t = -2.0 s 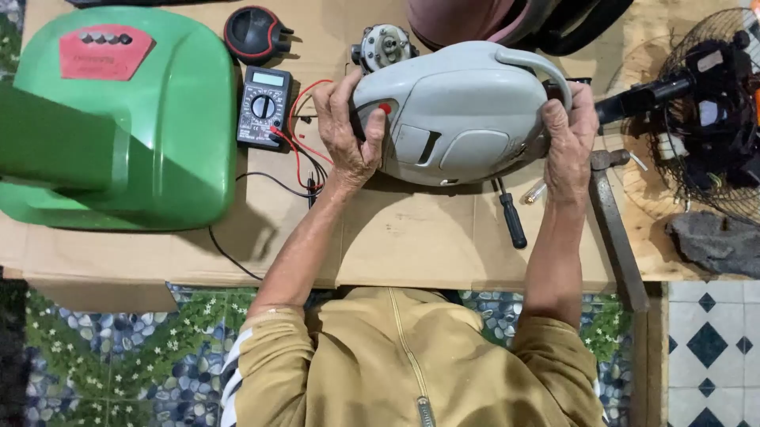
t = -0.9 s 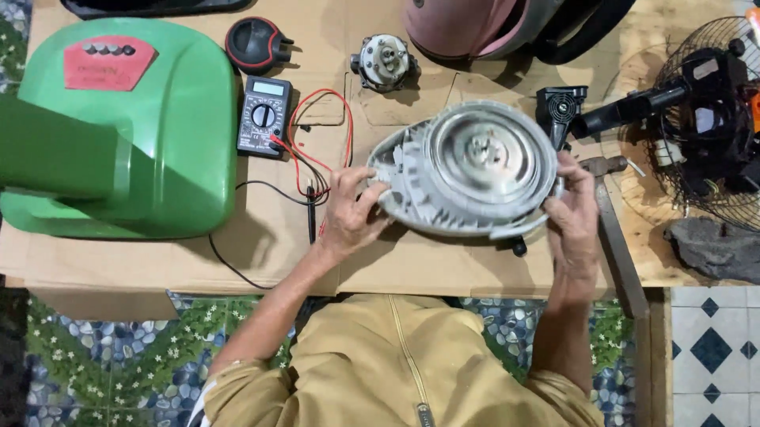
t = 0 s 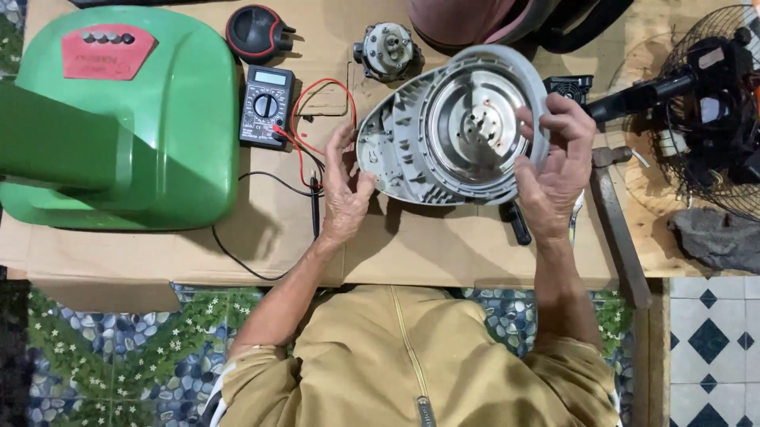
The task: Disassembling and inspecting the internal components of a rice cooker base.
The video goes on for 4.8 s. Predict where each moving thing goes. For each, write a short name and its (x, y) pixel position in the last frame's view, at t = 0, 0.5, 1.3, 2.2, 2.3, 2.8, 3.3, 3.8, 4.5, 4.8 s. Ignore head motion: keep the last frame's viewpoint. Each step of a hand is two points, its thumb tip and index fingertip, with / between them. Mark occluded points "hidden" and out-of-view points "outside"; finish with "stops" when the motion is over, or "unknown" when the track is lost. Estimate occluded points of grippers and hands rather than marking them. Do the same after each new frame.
black-handled screwdriver: (517, 219) (517, 219) (527, 206) (549, 189) (519, 177) (425, 142) (399, 122) (386, 112) (392, 90) (406, 89)
left hand: (370, 175)/(344, 125) (363, 170)/(339, 123) (369, 112)/(361, 89) (362, 127)/(368, 100) (365, 128)/(368, 98) (371, 140)/(368, 106) stops
right hand: (511, 158)/(543, 122) (536, 146)/(553, 124) (519, 217)/(534, 208) (572, 207)/(592, 206) (525, 195)/(553, 199) (439, 169)/(454, 151) (422, 140)/(437, 125) (416, 124)/(431, 112) (409, 112)/(424, 100) (417, 111)/(430, 101)

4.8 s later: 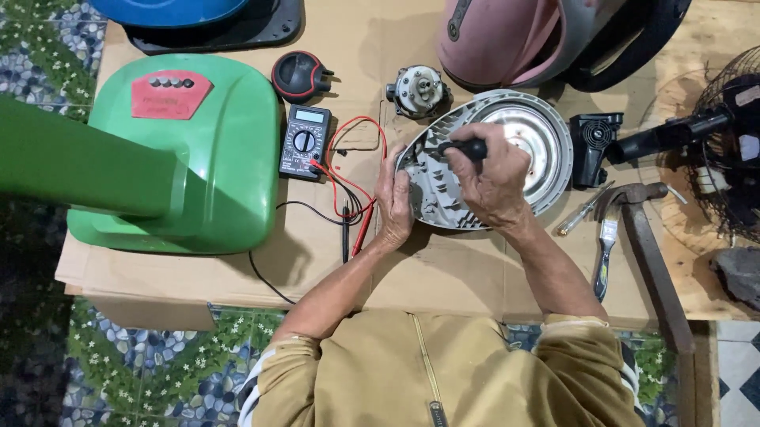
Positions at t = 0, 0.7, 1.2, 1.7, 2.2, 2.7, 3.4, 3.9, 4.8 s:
black-handled screwdriver: (454, 147) (451, 167) (448, 188) (439, 200) (439, 200) (438, 195) (445, 181) (440, 181) (445, 169)
left hand: (400, 172)/(401, 143) (397, 170)/(398, 141) (401, 174)/(401, 143) (399, 176)/(398, 145) (394, 179)/(398, 143) (395, 178)/(398, 144) (388, 177)/(398, 146) (382, 175)/(397, 143) (381, 171)/(399, 142)
right hand: (449, 148)/(462, 138) (446, 164)/(457, 152) (440, 189)/(446, 180) (429, 206)/(434, 191) (429, 201)/(432, 186) (427, 198)/(431, 182) (442, 169)/(448, 159) (436, 174)/(442, 161) (445, 166)/(454, 152)

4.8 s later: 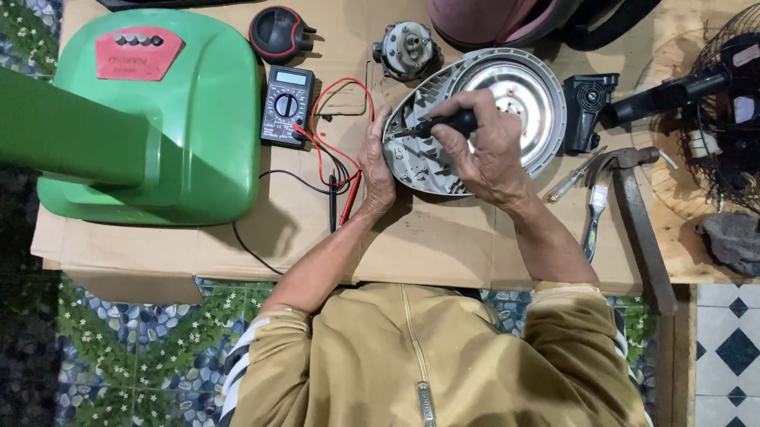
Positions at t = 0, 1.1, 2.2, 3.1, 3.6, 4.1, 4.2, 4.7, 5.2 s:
black-handled screwdriver: (435, 126) (658, 223) (554, 182) stops
small clear-handled tester screwdriver: (575, 177) (575, 177) (588, 184) (517, 129) (454, 80) (448, 100) (442, 100) (444, 105) (439, 94)
left hand: (369, 136)/(388, 105) (385, 137)/(384, 108) (386, 135)/(387, 106) (388, 139)/(388, 109) (388, 137)/(389, 108) (391, 133)/(394, 110) (393, 132)/(396, 111) (391, 132)/(396, 119) (388, 129)/(397, 120)
right hand: (435, 126)/(445, 111) (682, 237)/(683, 239) (579, 212)/(592, 194) (444, 105)/(449, 98) (437, 80)/(446, 66) (434, 105)/(442, 87) (433, 99)/(438, 84) (422, 97)/(424, 79) (425, 86)/(423, 71)

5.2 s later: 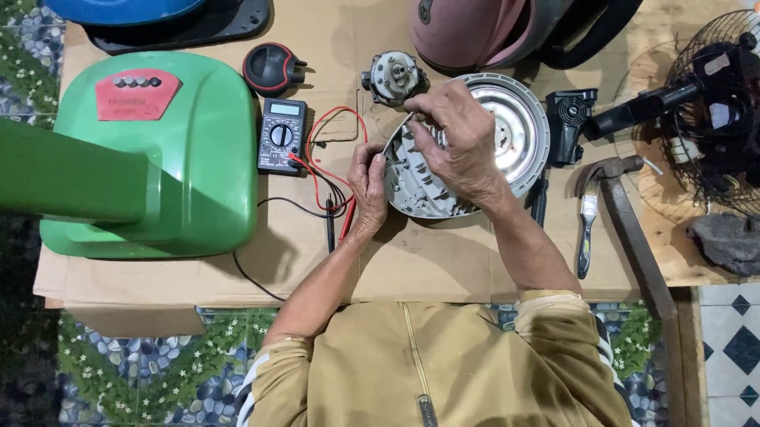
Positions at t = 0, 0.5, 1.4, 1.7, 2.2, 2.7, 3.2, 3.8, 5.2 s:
small clear-handled tester screwdriver: (423, 121) (420, 120) (426, 124) (413, 133) (399, 132) (388, 156) (395, 148) stops
right hand: (409, 114)/(406, 101) (403, 122)/(407, 109) (417, 129)/(413, 112) (405, 137)/(399, 125) (392, 134)/(391, 115) (393, 159)/(396, 159) (393, 148)/(406, 145) (389, 148)/(395, 143) (391, 156)/(398, 151)

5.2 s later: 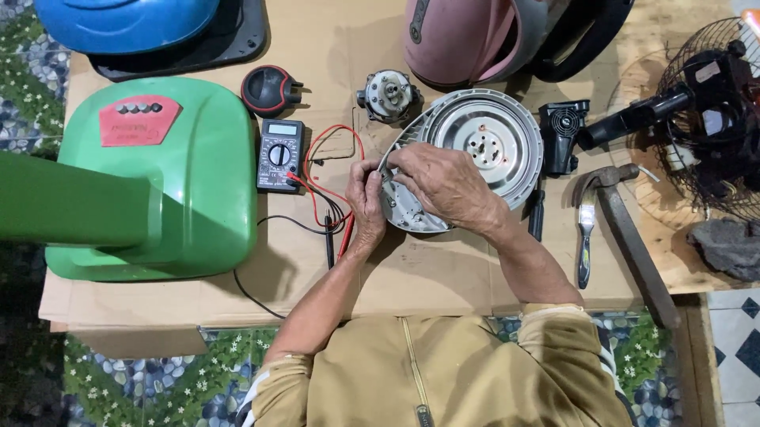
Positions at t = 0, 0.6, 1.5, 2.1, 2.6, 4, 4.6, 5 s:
small clear-handled tester screwdriver: (392, 170) (389, 172) (402, 165) (399, 169) (398, 170) (399, 171) (391, 160) (408, 167)
right hand: (386, 173)/(394, 168) (386, 177)/(390, 172) (400, 168)/(396, 160) (400, 174)/(399, 163) (395, 174)/(402, 164) (397, 178)/(399, 169) (389, 162)/(384, 147) (406, 164)/(409, 154)

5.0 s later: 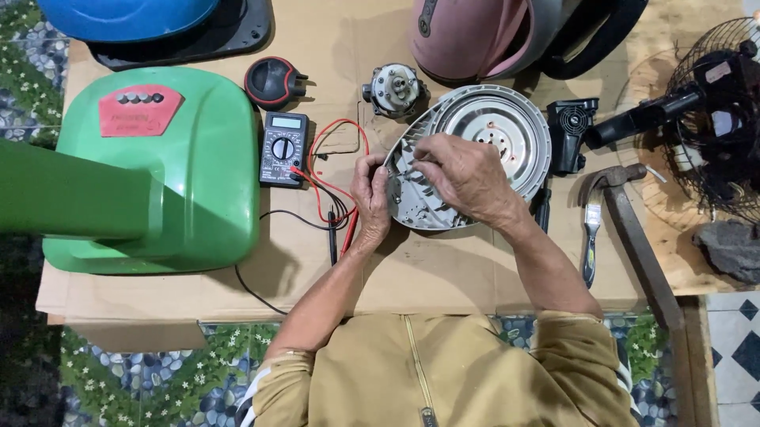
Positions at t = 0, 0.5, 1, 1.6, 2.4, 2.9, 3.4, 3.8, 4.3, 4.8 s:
small clear-handled tester screwdriver: (414, 164) (410, 173) (406, 180) (408, 187) (410, 178) (412, 166) (406, 160) (402, 157) (401, 156) (411, 145)
right hand: (413, 161)/(416, 151) (420, 177)/(414, 170) (410, 182)/(406, 174) (408, 195)/(415, 181) (419, 185)/(416, 177) (412, 165)/(411, 156) (405, 165)/(409, 152) (400, 161)/(404, 150) (405, 162)/(396, 145) (407, 150)/(407, 140)

